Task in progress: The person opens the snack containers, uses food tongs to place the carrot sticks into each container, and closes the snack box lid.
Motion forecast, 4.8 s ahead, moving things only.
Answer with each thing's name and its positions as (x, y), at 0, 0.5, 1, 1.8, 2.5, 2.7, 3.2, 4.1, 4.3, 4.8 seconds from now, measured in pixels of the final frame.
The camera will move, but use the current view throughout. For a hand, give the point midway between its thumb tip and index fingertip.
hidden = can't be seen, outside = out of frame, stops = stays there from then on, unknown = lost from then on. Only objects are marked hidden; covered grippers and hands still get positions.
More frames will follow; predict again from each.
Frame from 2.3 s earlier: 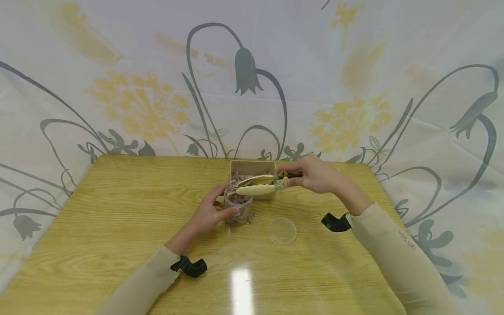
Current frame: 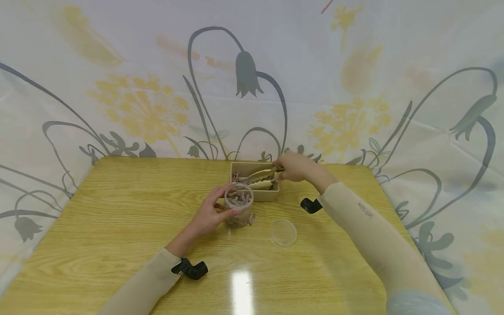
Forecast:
yellow-tipped food tongs: (279, 175) (279, 174) (280, 175) (274, 178) (280, 175) (281, 173) (287, 164) (286, 183) (284, 190) (286, 193)
bunch of pinkish-brown snack sticks: hidden hidden hidden hidden (240, 177) (241, 173) (245, 161) (236, 180) (234, 186) (235, 190)
right hand: (276, 173) (276, 172) (273, 173) (268, 176) (274, 173) (277, 171) (284, 162) (284, 181) (282, 188) (283, 191)

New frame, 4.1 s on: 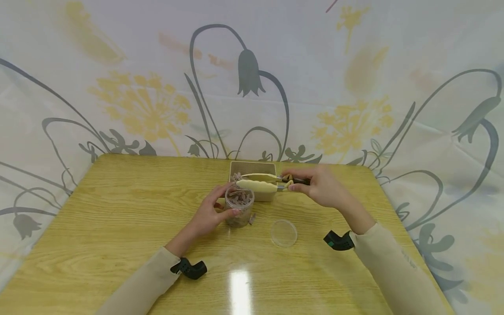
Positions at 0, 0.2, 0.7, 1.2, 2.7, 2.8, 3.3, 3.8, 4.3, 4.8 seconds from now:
clear plastic snack jar: (239, 207) (239, 207) (239, 207) (240, 206) (240, 207) (240, 207) (240, 207) (240, 207) (238, 211) (237, 220)
yellow-tipped food tongs: (287, 184) (286, 190) (288, 193) (288, 191) (322, 209) stops
left hand: (240, 196) (240, 196) (240, 196) (240, 196) (240, 196) (240, 196) (239, 197) (239, 197) (239, 201) (238, 210)
right hand: (285, 181) (283, 188) (284, 191) (286, 187) (329, 199) (330, 199) (338, 195) (321, 203) (288, 223) (279, 235)

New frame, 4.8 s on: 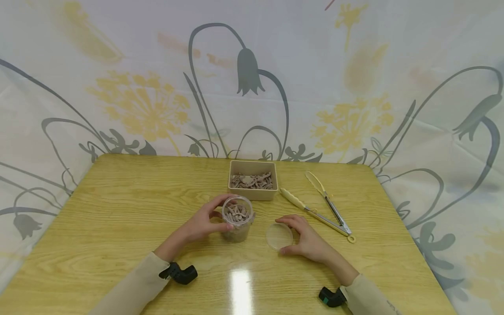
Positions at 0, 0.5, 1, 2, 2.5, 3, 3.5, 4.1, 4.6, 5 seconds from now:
clear round lid: (280, 236) (279, 235) (284, 218) (252, 208) (245, 210) (245, 210) (251, 209) stops
left hand: (238, 209) (243, 217) stops
right hand: (279, 234) (278, 234) (282, 217) (251, 205) (243, 208) (243, 209) (249, 207) (257, 209) stops

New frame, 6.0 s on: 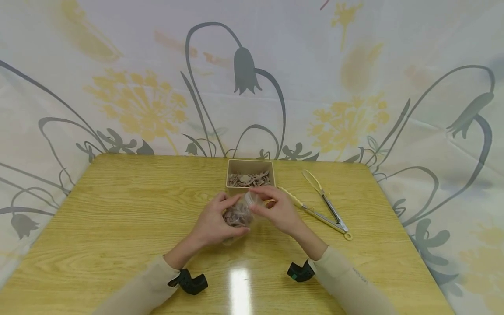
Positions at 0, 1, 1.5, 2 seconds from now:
right hand: (252, 198) (252, 209) (252, 202) (258, 191)

